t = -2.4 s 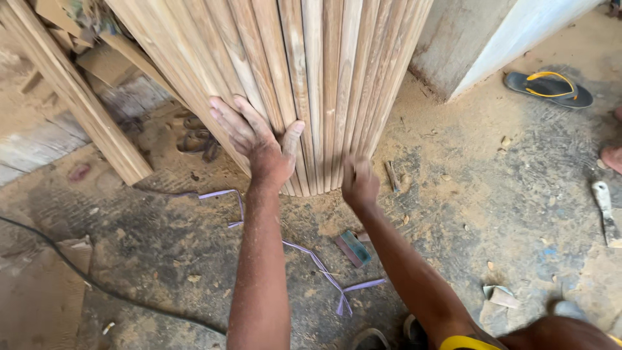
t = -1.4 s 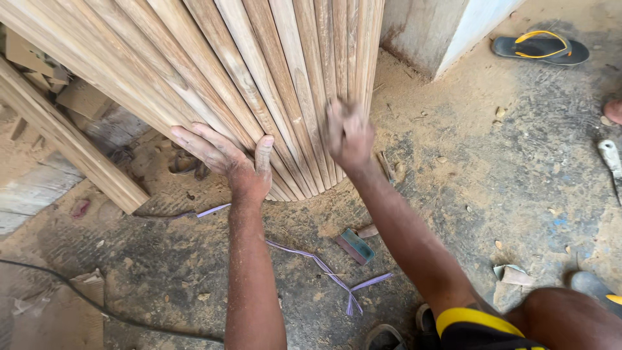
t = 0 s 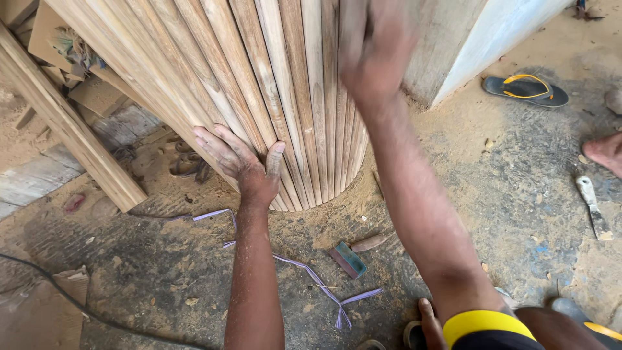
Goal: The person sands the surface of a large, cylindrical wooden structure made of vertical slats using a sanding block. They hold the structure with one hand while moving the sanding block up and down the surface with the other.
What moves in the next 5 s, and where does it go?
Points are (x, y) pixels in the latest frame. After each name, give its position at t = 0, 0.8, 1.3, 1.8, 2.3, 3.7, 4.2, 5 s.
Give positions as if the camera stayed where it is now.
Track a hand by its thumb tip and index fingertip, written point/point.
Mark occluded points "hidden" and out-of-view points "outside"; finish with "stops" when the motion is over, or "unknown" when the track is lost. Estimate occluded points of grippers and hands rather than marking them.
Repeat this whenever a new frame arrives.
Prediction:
small grey-brown sanding block: hidden (362, 22) (370, 92) (348, 163) (349, 148) (326, 58) (317, 143) (308, 145)
left hand: (284, 150)/(217, 135) (284, 151)/(217, 137) (283, 148)/(216, 137) (282, 147)/(216, 135) (283, 147)/(217, 136) (278, 159)/(218, 147) (298, 189)/(259, 182) (281, 180)/(245, 175)

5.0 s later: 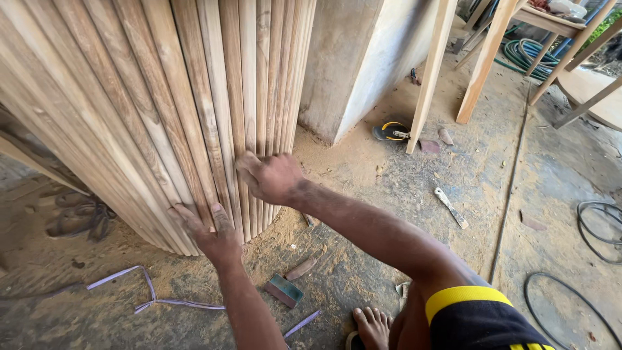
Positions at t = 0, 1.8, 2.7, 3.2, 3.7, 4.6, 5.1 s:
small grey-brown sanding block: (244, 170) (223, 52) (220, 197) (197, 104) (203, 124) (210, 152) (197, 108)
left hand: (216, 208)/(174, 209) (215, 213)/(168, 216) (217, 216)/(168, 218) (214, 212)/(166, 220) (215, 218)/(168, 221) (221, 219)/(173, 219) (220, 220)/(171, 224)
right hand: (244, 178)/(250, 177) (216, 8)/(244, 49) (221, 205)/(224, 198) (184, 74)/(210, 98) unknown

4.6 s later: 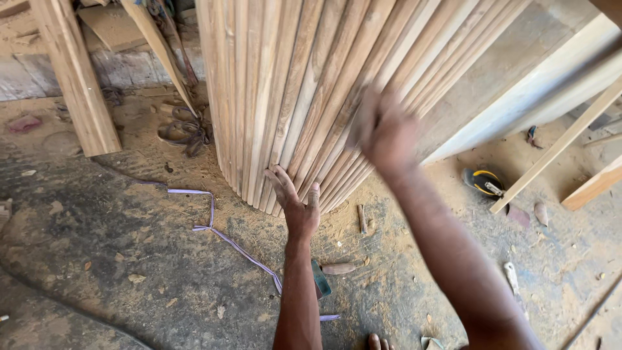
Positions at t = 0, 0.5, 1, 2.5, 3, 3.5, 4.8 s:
small grey-brown sanding block: (358, 126) (407, 83) (348, 177) hidden hidden (342, 108) (306, 145)
left hand: (317, 189)/(278, 170) (318, 190)/(275, 173) (318, 188)/(279, 169) (374, 4)/(386, 11) (367, 32)/(358, 5) (356, 108)/(354, 112) (327, 151)/(325, 148)
right hand: (365, 99)/(375, 111) (419, 40)/(418, 72) (340, 174)/(345, 170) (473, 82)/(473, 47) (476, 84)/(513, 63) (471, 60)/(524, 41) (408, 83)/(501, 51)

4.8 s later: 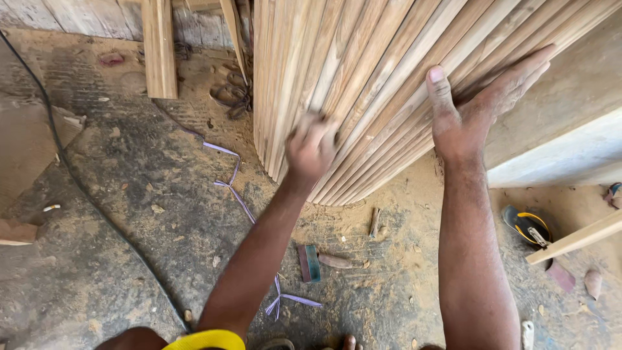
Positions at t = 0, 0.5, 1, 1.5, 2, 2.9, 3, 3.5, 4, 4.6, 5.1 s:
small grey-brown sanding block: (317, 120) (321, 80) (304, 119) (293, 113) (288, 151) (340, 52) (312, 101) (339, 30) (326, 72) (306, 113) (297, 143)
left hand: (334, 129)/(335, 127) (336, 98)/(336, 92) (315, 132)/(316, 128) (315, 123)/(313, 116) (297, 155)/(300, 156) (351, 70)/(348, 61) (330, 109)/(328, 103) (349, 63)/(350, 43) (344, 101)/(339, 89) (319, 129)/(319, 124) (305, 151)/(305, 155)
right hand: (433, 78)/(546, 60) (432, 79)/(538, 60) (434, 79)/(526, 63) (431, 83)/(519, 63) (429, 83)/(518, 65) (427, 87)/(510, 69) (425, 86)/(508, 69) (421, 88)/(506, 70) (417, 87)/(507, 67) (421, 89)/(514, 68) (423, 89)/(515, 69)

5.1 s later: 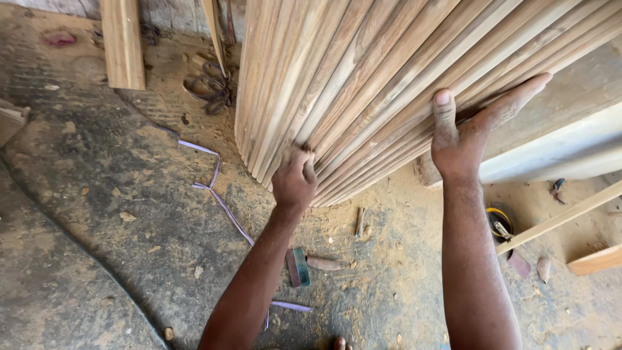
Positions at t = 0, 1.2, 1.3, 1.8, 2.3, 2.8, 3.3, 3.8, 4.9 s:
small grey-brown sanding block: (302, 149) (328, 111) (309, 144) (338, 52) (279, 148) (281, 152) (296, 124) (286, 117) (273, 168)
left hand: (312, 158)/(311, 162) (340, 128)/(341, 124) (314, 154)/(317, 156) (348, 82)/(341, 70) (291, 160)/(292, 159) (293, 159)/(293, 159) (312, 139)/(310, 133) (303, 133)/(301, 128) (281, 173)/(282, 171)
right hand: (446, 102)/(542, 88) (444, 101)/(541, 90) (446, 100)/(542, 90) (443, 99)/(540, 87) (441, 104)/(533, 93) (436, 108)/(531, 95) (436, 108)/(524, 96) (431, 111)/(514, 101) (429, 115)/(515, 101)

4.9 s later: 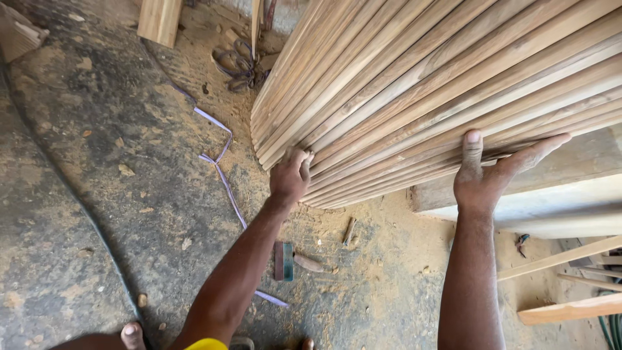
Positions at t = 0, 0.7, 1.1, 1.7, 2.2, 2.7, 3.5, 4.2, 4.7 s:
small grey-brown sanding block: (305, 153) (320, 154) (343, 135) (377, 122) (320, 160) (567, 83) outside (500, 119) (341, 195)
left hand: (312, 159)/(313, 158) (329, 157)/(328, 156) (349, 144)/(348, 138) (383, 135)/(379, 135) (326, 162)/(324, 167) (562, 108)/(544, 88) (384, 142)/(399, 98) (228, 157)/(225, 140) (236, 154)/(230, 136)
right hand: (479, 139)/(564, 145) (483, 134)/(576, 139) (481, 138)/(571, 146) (485, 137)/(576, 145) (487, 139)/(579, 150) (534, 114)/(583, 84) outside (507, 122)/(499, 133) (340, 191)/(333, 203)

